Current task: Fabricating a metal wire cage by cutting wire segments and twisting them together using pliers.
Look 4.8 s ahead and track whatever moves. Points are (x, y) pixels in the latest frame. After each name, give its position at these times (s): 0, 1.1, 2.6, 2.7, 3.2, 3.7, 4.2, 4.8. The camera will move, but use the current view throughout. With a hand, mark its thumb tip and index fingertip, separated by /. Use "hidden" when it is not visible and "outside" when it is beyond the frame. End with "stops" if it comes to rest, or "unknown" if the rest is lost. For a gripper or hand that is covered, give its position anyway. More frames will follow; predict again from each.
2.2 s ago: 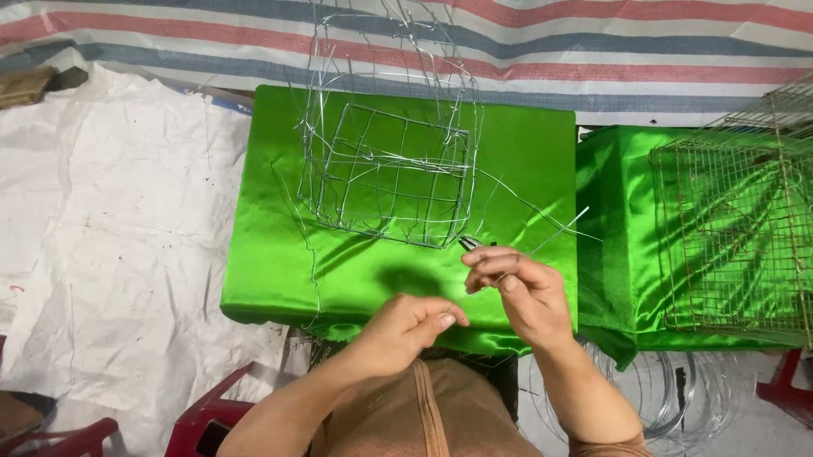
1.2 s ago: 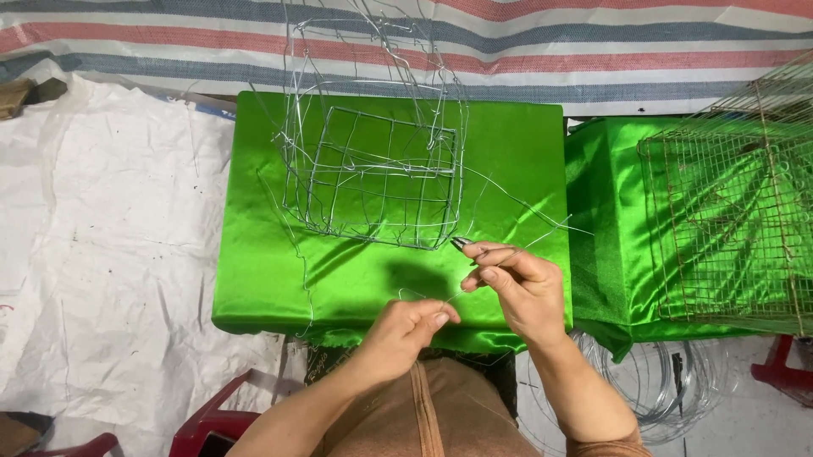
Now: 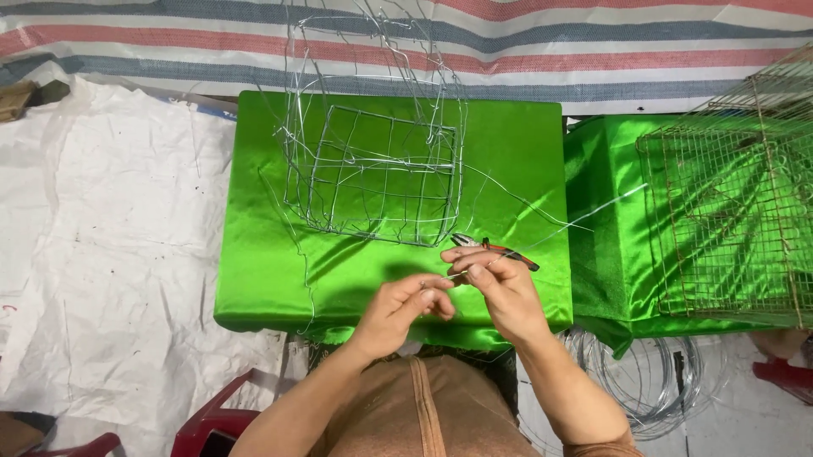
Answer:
long thin wire segment: (521, 253) (490, 293) (485, 219) (482, 206) (433, 190) (390, 223) (390, 260) (353, 272)
left hand: (433, 292)/(454, 281) (428, 302)/(443, 298) (490, 209)/(500, 221) (484, 198)/(498, 209) (429, 189)/(451, 205) (397, 226)/(414, 214) (348, 242)/(383, 236) (260, 211)/(293, 211)
right hand: (472, 264)/(455, 265) (436, 311)/(436, 309) (468, 376)/(477, 357) (476, 389)/(482, 372) (472, 375)/(475, 376) (487, 293)/(505, 258) (430, 291)/(422, 313) (420, 313)/(401, 319)

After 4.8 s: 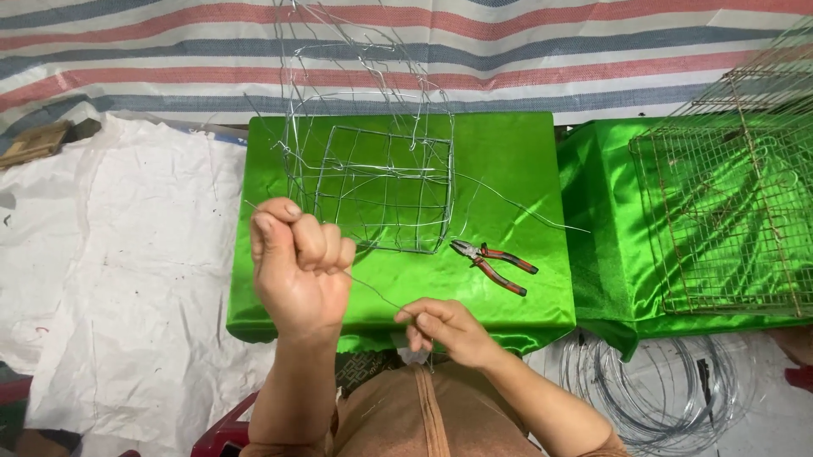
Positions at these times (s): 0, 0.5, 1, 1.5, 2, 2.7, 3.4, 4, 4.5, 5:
red and black pliers: (488, 260) (488, 260) (488, 260) (488, 258) (532, 290) (488, 308) (481, 320) (483, 323) stops
long thin wire segment: (349, 275) (465, 268) (478, 261) (458, 298) (435, 269) (470, 250) (473, 263) (494, 256) (493, 259) (502, 265)
left hand: (258, 218)/(287, 216) (448, 304)/(451, 265) (444, 316)/(450, 306) (420, 304)/(431, 300) (420, 310)/(439, 318) (421, 317)/(441, 321) (424, 328)/(437, 342) (428, 327)/(437, 345) (425, 331)/(435, 344) (426, 332)/(430, 351)
right hand: (418, 316)/(400, 323) (466, 280)/(457, 293) (465, 281)/(457, 281) (491, 281)/(500, 274) (527, 330)/(518, 317) (488, 344)/(471, 322) (483, 357)/(468, 340) (487, 353)/(473, 343) (488, 362)/(474, 349) (490, 352)/(475, 349)

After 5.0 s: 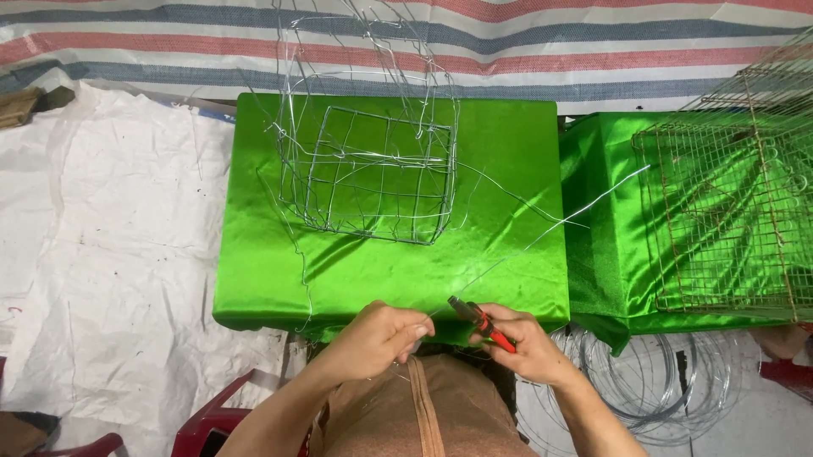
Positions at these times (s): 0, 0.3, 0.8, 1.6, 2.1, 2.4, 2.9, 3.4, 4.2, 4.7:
long thin wire segment: (502, 261) (521, 261) (539, 277) (489, 265) (511, 254) (523, 282) (543, 310) (542, 305) (463, 274) (472, 272)
left hand: (423, 328)/(427, 348) (418, 324)/(429, 340) (426, 332)/(434, 342) (425, 331)/(437, 336) (425, 325)/(435, 319) (429, 326)/(429, 345) (430, 324)/(444, 326) (424, 308)/(438, 305) (418, 297)/(432, 286) (418, 301)/(432, 291)
right hand: (486, 348)/(471, 345) (487, 338)/(471, 336) (477, 342)/(470, 334) (473, 347)/(467, 348) (480, 324)/(473, 320) (467, 351)/(457, 334) (480, 329)/(477, 329) (474, 343)/(468, 324) (463, 353)/(461, 350) (469, 344)/(467, 333)

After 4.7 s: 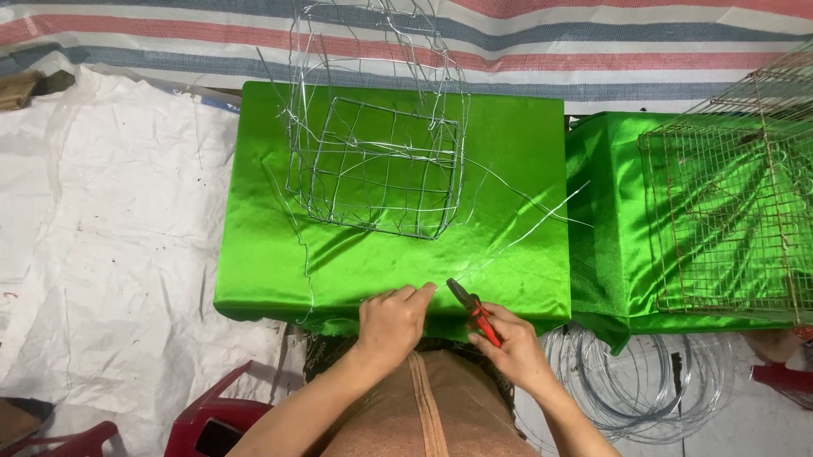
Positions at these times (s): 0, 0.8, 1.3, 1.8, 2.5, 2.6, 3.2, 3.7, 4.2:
red and black pliers: (474, 311) (482, 337) (478, 325) (486, 338) (492, 339) (489, 337) (488, 341) (488, 346) (482, 323)
long thin wire segment: (475, 268) (515, 278) (516, 275) (502, 273) (511, 279) (515, 281) (500, 275) (517, 281) (488, 277)
left hand: (421, 295)/(436, 286) (444, 329)/(451, 340) (441, 317)/(452, 324) (444, 332)/(454, 343) (446, 333)/(455, 346) (444, 332)/(453, 343) (446, 340)/(446, 356) (446, 341)/(446, 358) (430, 301)/(436, 295)
right hand: (470, 340)/(468, 328) (473, 363)/(480, 361) (478, 341)/(480, 334) (483, 373)/(469, 348) (484, 366)/(476, 353) (480, 361)/(474, 347) (482, 371)/(475, 359) (478, 358)/(481, 355) (477, 359)/(467, 335)

